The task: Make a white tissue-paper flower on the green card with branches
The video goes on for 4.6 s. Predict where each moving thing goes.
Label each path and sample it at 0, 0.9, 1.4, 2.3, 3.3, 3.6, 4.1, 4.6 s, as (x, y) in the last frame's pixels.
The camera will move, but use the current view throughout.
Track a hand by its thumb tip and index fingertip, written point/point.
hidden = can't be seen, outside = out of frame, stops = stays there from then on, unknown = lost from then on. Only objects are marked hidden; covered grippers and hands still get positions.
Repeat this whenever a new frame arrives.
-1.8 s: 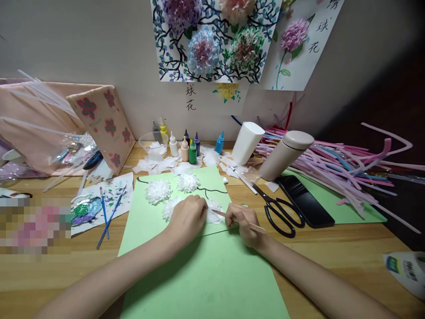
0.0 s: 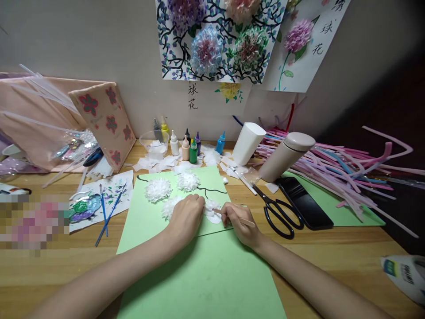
left hand: (199, 206)/(200, 211) (202, 207)/(206, 202) (201, 204)/(206, 199) (203, 213)/(206, 213) (200, 212)/(204, 213) (199, 212)/(205, 211) (202, 206)/(204, 210) (197, 207)/(203, 207)

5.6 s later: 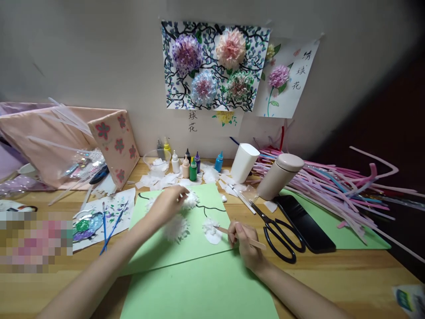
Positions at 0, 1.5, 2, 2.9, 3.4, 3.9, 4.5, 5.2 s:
thin wooden stick: (240, 237) (241, 236) (241, 236) (231, 240) (235, 243) (229, 239) (229, 243) (229, 238)
white tissue-paper piece: hidden (180, 177) (195, 184) (209, 230) (208, 228) (209, 223) stops
left hand: (185, 197)/(189, 197) (179, 172)/(180, 173) (193, 183)/(194, 183) (198, 229)/(203, 230) (199, 224)/(205, 221) (200, 222)/(206, 216) stops
right hand: (236, 224)/(233, 245) (236, 222)/(232, 244) (239, 222)/(234, 245) (224, 230)/(226, 249) (228, 229)/(228, 249) (222, 231)/(225, 248) (221, 232)/(226, 248) (221, 227)/(224, 244)

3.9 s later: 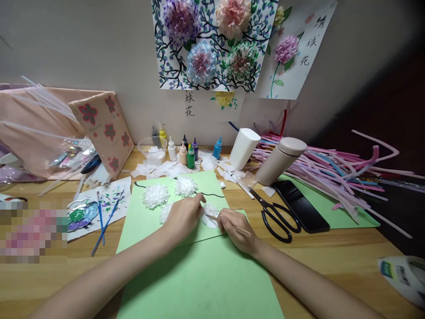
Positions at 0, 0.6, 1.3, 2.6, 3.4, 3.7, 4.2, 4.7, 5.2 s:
thin wooden stick: (228, 225) (228, 228) (228, 224) (237, 231) (232, 229) (231, 228) stops
white tissue-paper piece: hidden hidden hidden (168, 174) (206, 233) (206, 226) (206, 222) (208, 214) (208, 214)
left hand: (199, 209)/(204, 203) (198, 209)/(204, 202) (198, 210)/(204, 203) (167, 175)/(164, 176) (199, 226)/(201, 229) (195, 219)/(200, 223) (197, 215)/(201, 218) (198, 211)/(202, 214) (198, 211)/(200, 215)
right hand: (221, 217)/(224, 233) (221, 218)/(225, 234) (220, 214)/(223, 230) (233, 219)/(233, 236) (225, 219)/(227, 236) (225, 219)/(227, 236) (224, 213)/(225, 230) (223, 220)/(226, 236) (224, 214)/(225, 233)

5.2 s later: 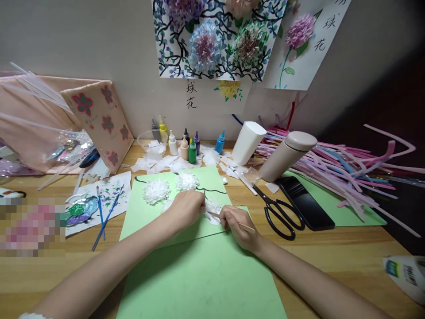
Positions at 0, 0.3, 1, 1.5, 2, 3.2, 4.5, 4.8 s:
left hand: (199, 205)/(201, 210) (198, 205)/(200, 210) (195, 208)/(199, 212) (194, 207)/(199, 211) (195, 207)/(199, 211) (168, 168)/(167, 169) (171, 168)/(169, 169) (172, 169)/(169, 169)
right hand: (226, 210)/(226, 228) (226, 210)/(226, 227) (225, 211)/(225, 229) (225, 210)/(225, 227) (224, 209)/(225, 226) (232, 214)/(230, 232) stops

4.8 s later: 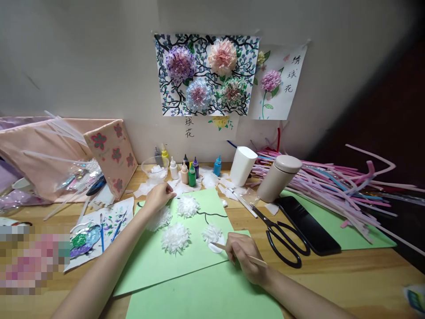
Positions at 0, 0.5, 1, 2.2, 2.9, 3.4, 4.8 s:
white tissue-paper piece: hidden (173, 188) (173, 188) (179, 185) (208, 247) (211, 240) (208, 236)
left hand: (174, 194)/(172, 193) (173, 193)/(172, 193) (171, 188)/(170, 187) (181, 187)/(178, 188) (202, 240)/(206, 244) (202, 233)/(207, 238) (199, 234)/(201, 239)
right hand: (234, 242)/(233, 264) (234, 242)/(234, 264) (236, 241)/(236, 264) (230, 235)/(231, 256) (228, 235)/(228, 255) (232, 245)/(233, 264) (227, 237)/(230, 257)

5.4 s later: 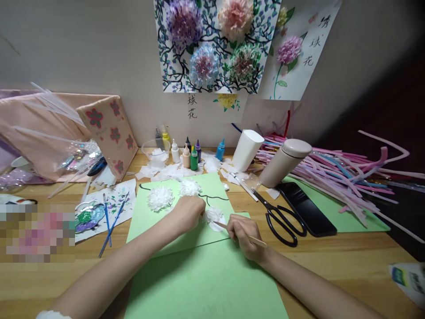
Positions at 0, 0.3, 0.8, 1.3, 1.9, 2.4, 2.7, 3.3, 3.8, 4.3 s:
thin wooden stick: (239, 233) (240, 233) (239, 233) (240, 232) (240, 232) (237, 230) (233, 226) (234, 224) (239, 234) (235, 230)
white tissue-paper piece: hidden hidden hidden (173, 169) (178, 168) (200, 233) (204, 229) (207, 222) (213, 221) (212, 217)
left hand: (196, 213)/(200, 218) (176, 175)/(177, 171) (173, 175)/(173, 174) (169, 168)/(169, 170) (175, 168)/(176, 166) (196, 225)/(201, 229) (196, 224)/(203, 228) (196, 224)/(201, 228) (203, 221)/(206, 224) (202, 216)/(205, 219)
right hand: (234, 221)/(234, 240) (235, 220)/(235, 239) (234, 222)/(234, 241) (235, 221)/(235, 241) (234, 220)/(232, 236) (231, 219)/(232, 239) (225, 217)/(227, 235) (227, 214)/(226, 232) (233, 223)/(233, 241) (227, 219)/(229, 236)

